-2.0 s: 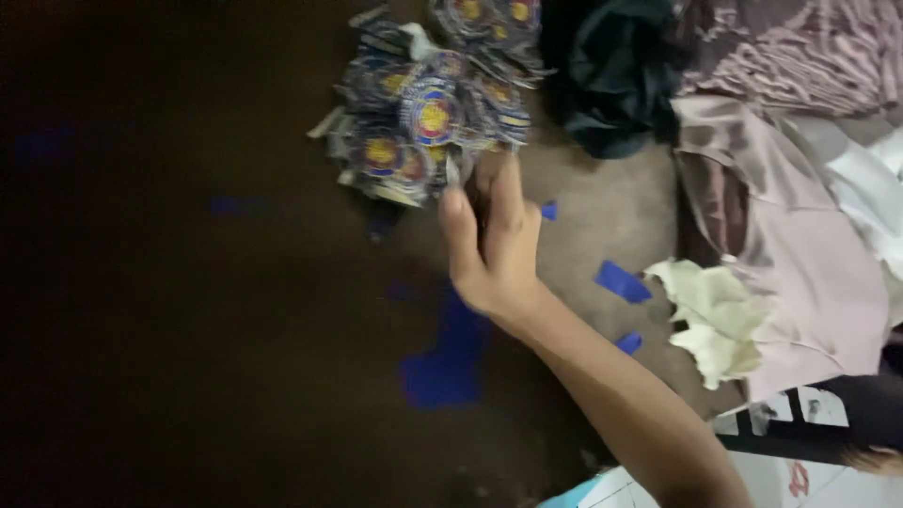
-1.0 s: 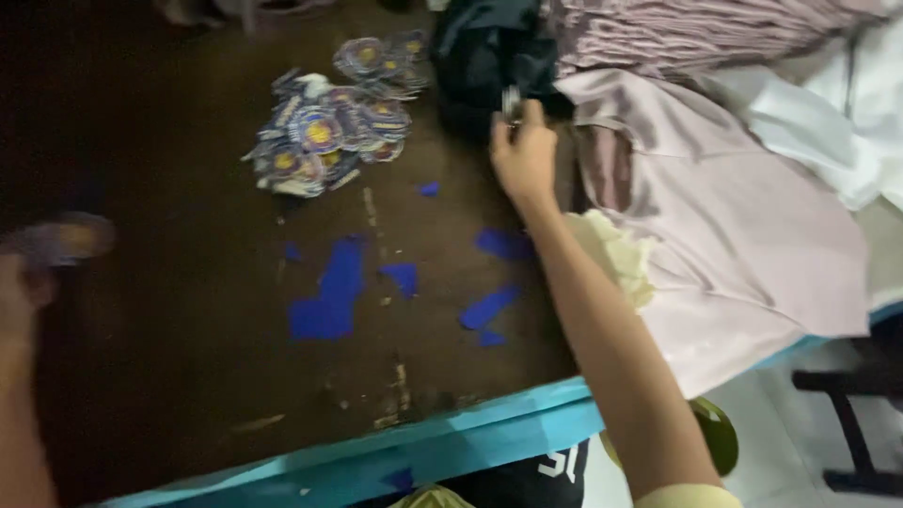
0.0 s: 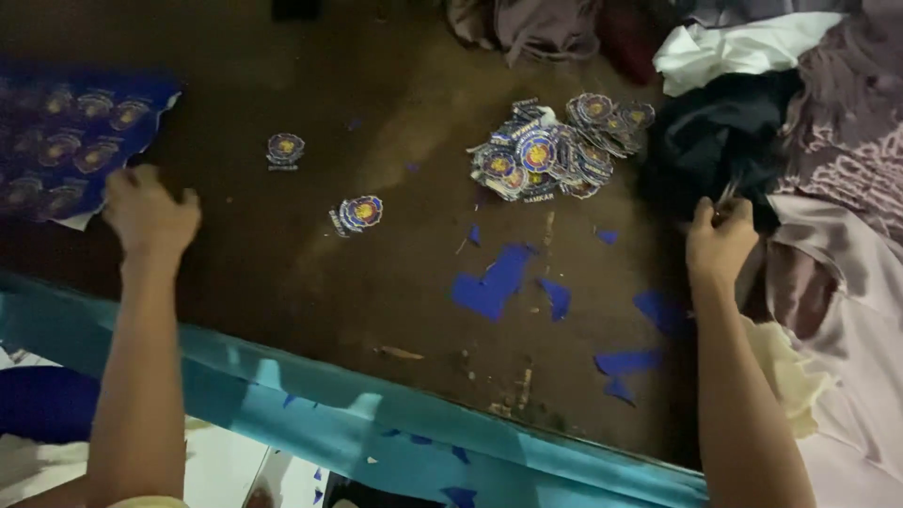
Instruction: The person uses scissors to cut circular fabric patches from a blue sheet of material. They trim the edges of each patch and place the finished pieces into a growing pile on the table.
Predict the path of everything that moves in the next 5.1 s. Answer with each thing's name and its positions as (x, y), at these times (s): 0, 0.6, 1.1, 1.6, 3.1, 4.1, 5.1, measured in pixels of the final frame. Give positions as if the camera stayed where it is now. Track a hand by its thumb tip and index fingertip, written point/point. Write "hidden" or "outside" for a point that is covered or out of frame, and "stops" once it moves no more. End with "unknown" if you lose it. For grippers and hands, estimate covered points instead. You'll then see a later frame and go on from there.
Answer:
metal thread snips: (725, 202) (731, 201) (719, 203) (713, 201) (703, 203) (696, 202) (685, 201)
blue embroidered fabric sheet: (63, 141) (169, 157) (247, 172) (269, 180) (336, 197) stops
round embroidered patch: (360, 213) (360, 213) (360, 213) (360, 213) (433, 190) (443, 203) hidden
left hand: (193, 191)/(162, 173) (271, 224)/(237, 211) (319, 266)/(307, 250) (377, 184)/(346, 161) (423, 216)/(431, 188) (442, 198)/(435, 176) unknown
right hand: (708, 198)/(717, 208) (713, 201)/(720, 212) (704, 202)/(710, 211) (697, 200)/(707, 210) (693, 206)/(700, 212) (683, 211)/(693, 208) (675, 212)/(687, 207)

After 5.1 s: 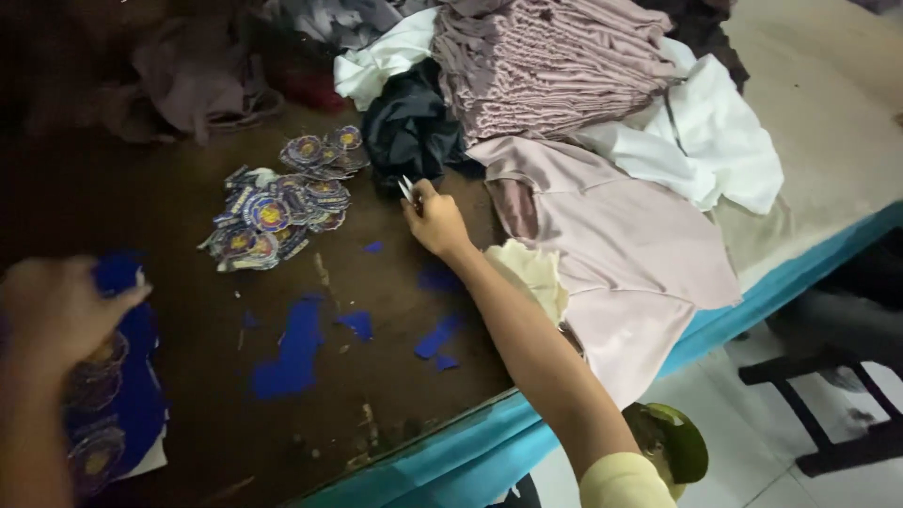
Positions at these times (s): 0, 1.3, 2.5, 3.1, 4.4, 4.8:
metal thread snips: (409, 193) (398, 194) (328, 290) (331, 281) (300, 315) (287, 317)
round embroidered patch: hidden (350, 159) (276, 303) (275, 298) (248, 327) (250, 323)
right hand: (408, 205)/(415, 197) (393, 204)/(406, 203) (304, 302)/(314, 320) (303, 290)/(316, 310) (303, 329)/(323, 317) (294, 321)/(306, 319)

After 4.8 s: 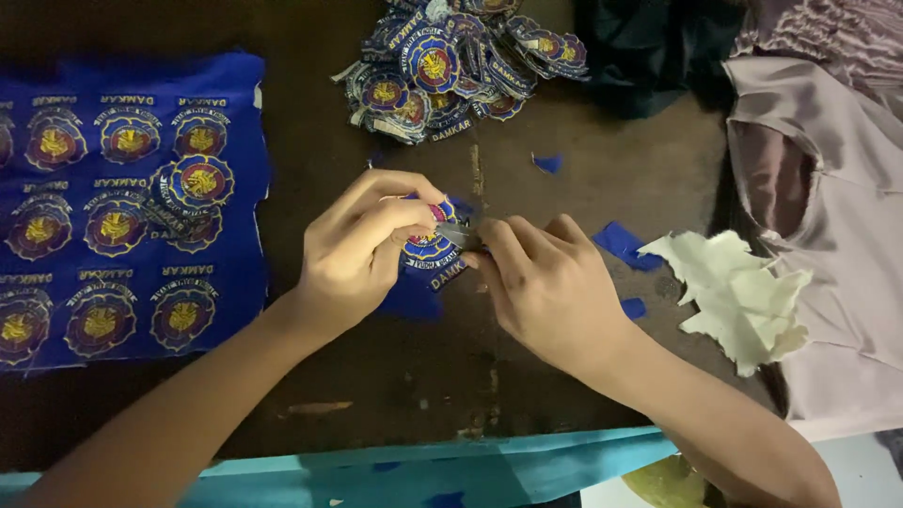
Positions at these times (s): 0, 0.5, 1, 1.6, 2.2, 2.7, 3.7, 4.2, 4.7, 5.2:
metal thread snips: (464, 237) (517, 234) (558, 208) (546, 224) (548, 224) (543, 239) (507, 214) (475, 243) (468, 247) (464, 249)
round embroidered patch: (433, 240) (445, 230) (474, 190) (462, 201) (469, 195) (462, 205) (460, 200) (463, 221) stops
left hand: (408, 206)/(431, 223) (402, 220)/(424, 224) (442, 221)/(433, 207) (436, 209)/(433, 211) (434, 207)/(421, 195) (416, 217)/(409, 208) (443, 215)/(436, 204) (435, 249)/(435, 230) (424, 247)/(425, 234) (418, 245)/(424, 234)
right hand: (474, 247)/(488, 249) (466, 243)/(509, 271) (500, 210)/(511, 246) (481, 222)/(495, 253) (492, 219)/(513, 264) (486, 233)/(516, 268) (489, 236)/(528, 199) (480, 264)/(503, 239) (472, 272)/(493, 243) (484, 266)/(491, 253)

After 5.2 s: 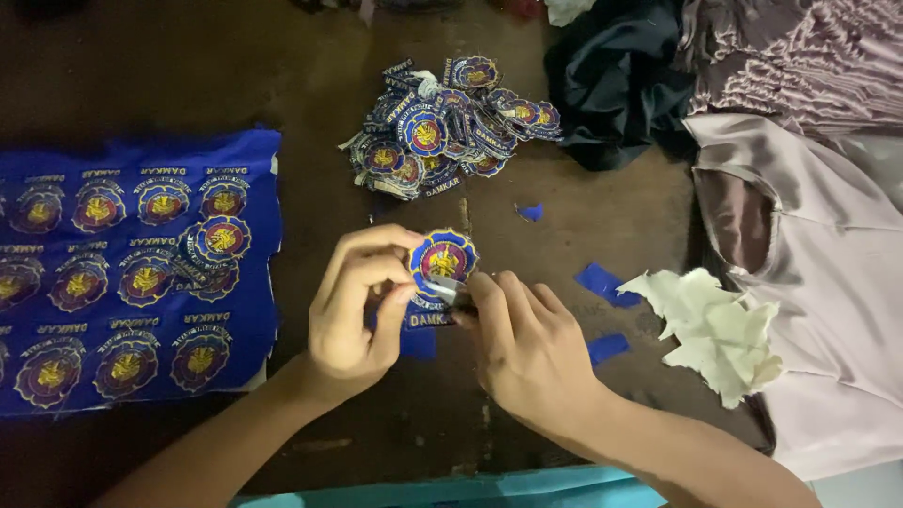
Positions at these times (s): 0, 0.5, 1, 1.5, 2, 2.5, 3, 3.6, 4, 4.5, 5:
metal thread snips: (450, 291) (437, 300) (441, 300) (474, 288) (527, 281) (488, 275) (526, 269) (500, 274) (503, 272) (462, 277) (459, 267)
round embroidered patch: (443, 267) (447, 274) (458, 278) (457, 273) (463, 274) (454, 271) (462, 278) (435, 293) (434, 293) (425, 282) (432, 287)
left hand: (408, 288)/(413, 279) (398, 281)/(409, 278) (401, 294)/(415, 292) (391, 290)/(401, 288) (366, 238)/(382, 243) (435, 283)/(442, 282) (437, 282)/(440, 265) (435, 266)/(431, 268) (414, 265)/(421, 276) (404, 259)/(405, 265) (415, 284)/(420, 285)
right hand: (468, 305)/(474, 294) (446, 321)/(459, 292) (450, 315)/(463, 292) (457, 301)/(489, 275) (484, 276)/(518, 278) (466, 276)/(499, 257) (473, 273)/(491, 246) (439, 289)/(445, 276) (446, 291)/(450, 275) (451, 292)/(474, 263) (466, 283)/(476, 260)

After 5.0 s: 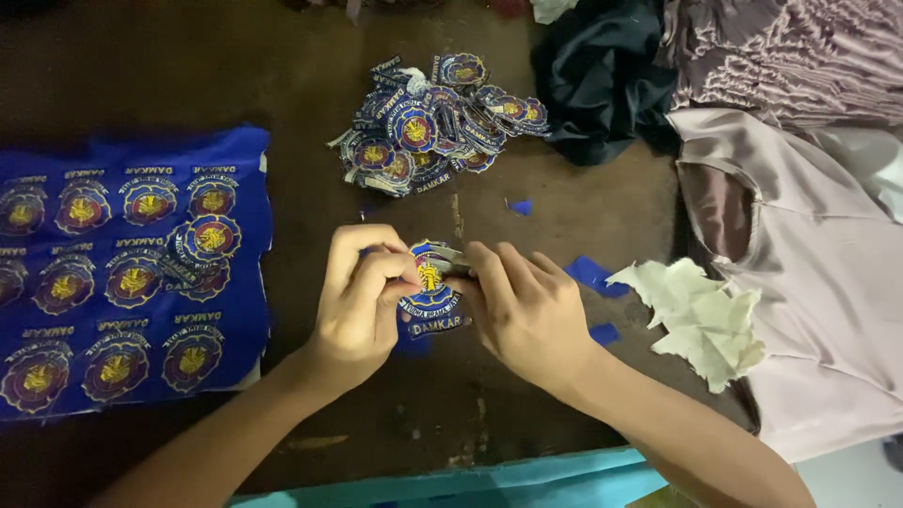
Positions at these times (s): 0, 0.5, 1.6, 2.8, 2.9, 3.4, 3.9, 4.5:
metal thread snips: (453, 261) (464, 264) (477, 255) (449, 275) stops
round embroidered patch: (427, 281) (426, 275) (422, 244) (427, 253) (428, 250) (427, 253) (429, 245) (432, 246)
left hand: (411, 277)/(416, 280) (380, 265)/(389, 271) (422, 281)/(422, 271) (397, 269)/(420, 275) (396, 268)/(417, 277) (406, 274)/(419, 287) (418, 282)/(434, 278) (415, 276)/(427, 271)
right hand: (460, 276)/(470, 254) (447, 287)/(455, 262) (454, 277)/(487, 252) (452, 289)/(461, 270) (454, 287)/(464, 269) (465, 287)/(472, 273) (460, 292)/(476, 268) (467, 294)/(473, 275)

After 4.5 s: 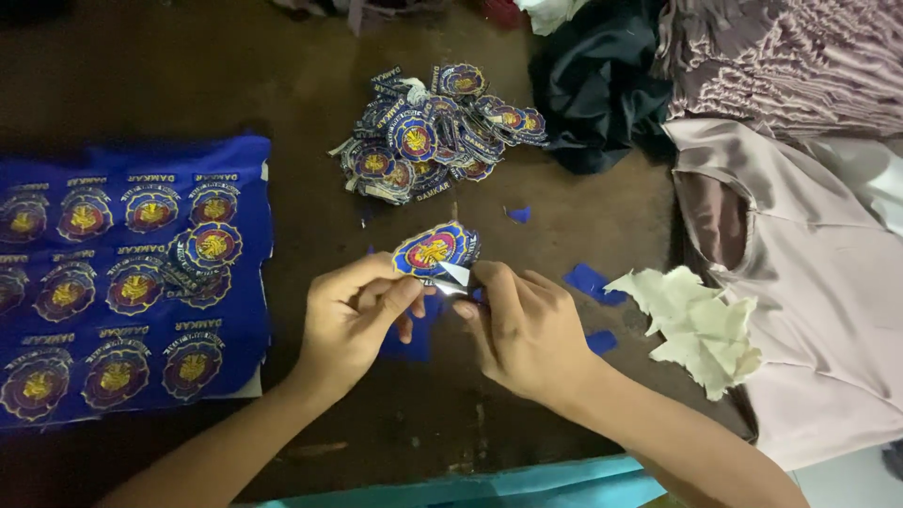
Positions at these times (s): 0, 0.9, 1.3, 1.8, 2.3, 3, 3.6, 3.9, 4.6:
metal thread snips: (457, 282) (450, 288) (448, 289) (446, 298) (516, 259) (505, 269) (493, 231) (447, 245) (438, 256)
round embroidered patch: (433, 254) (430, 250) (429, 251) (440, 259) (445, 263) (440, 262) (408, 230) (402, 235) (414, 234)
left hand: (417, 283)/(429, 279) (413, 283)/(415, 295) (419, 290)/(412, 301) (426, 294)/(419, 306) (420, 285)/(423, 300) (439, 309)/(440, 274) (404, 262)/(406, 253) (402, 260)/(401, 248) (401, 262)/(398, 242)
right hand: (468, 302)/(475, 283) (461, 305)/(467, 296) (449, 312)/(464, 290) (453, 314)/(464, 299) (493, 267)/(503, 252) (466, 277)/(456, 289) (485, 246)/(501, 223) (463, 254)/(460, 232) (459, 261)/(456, 240)

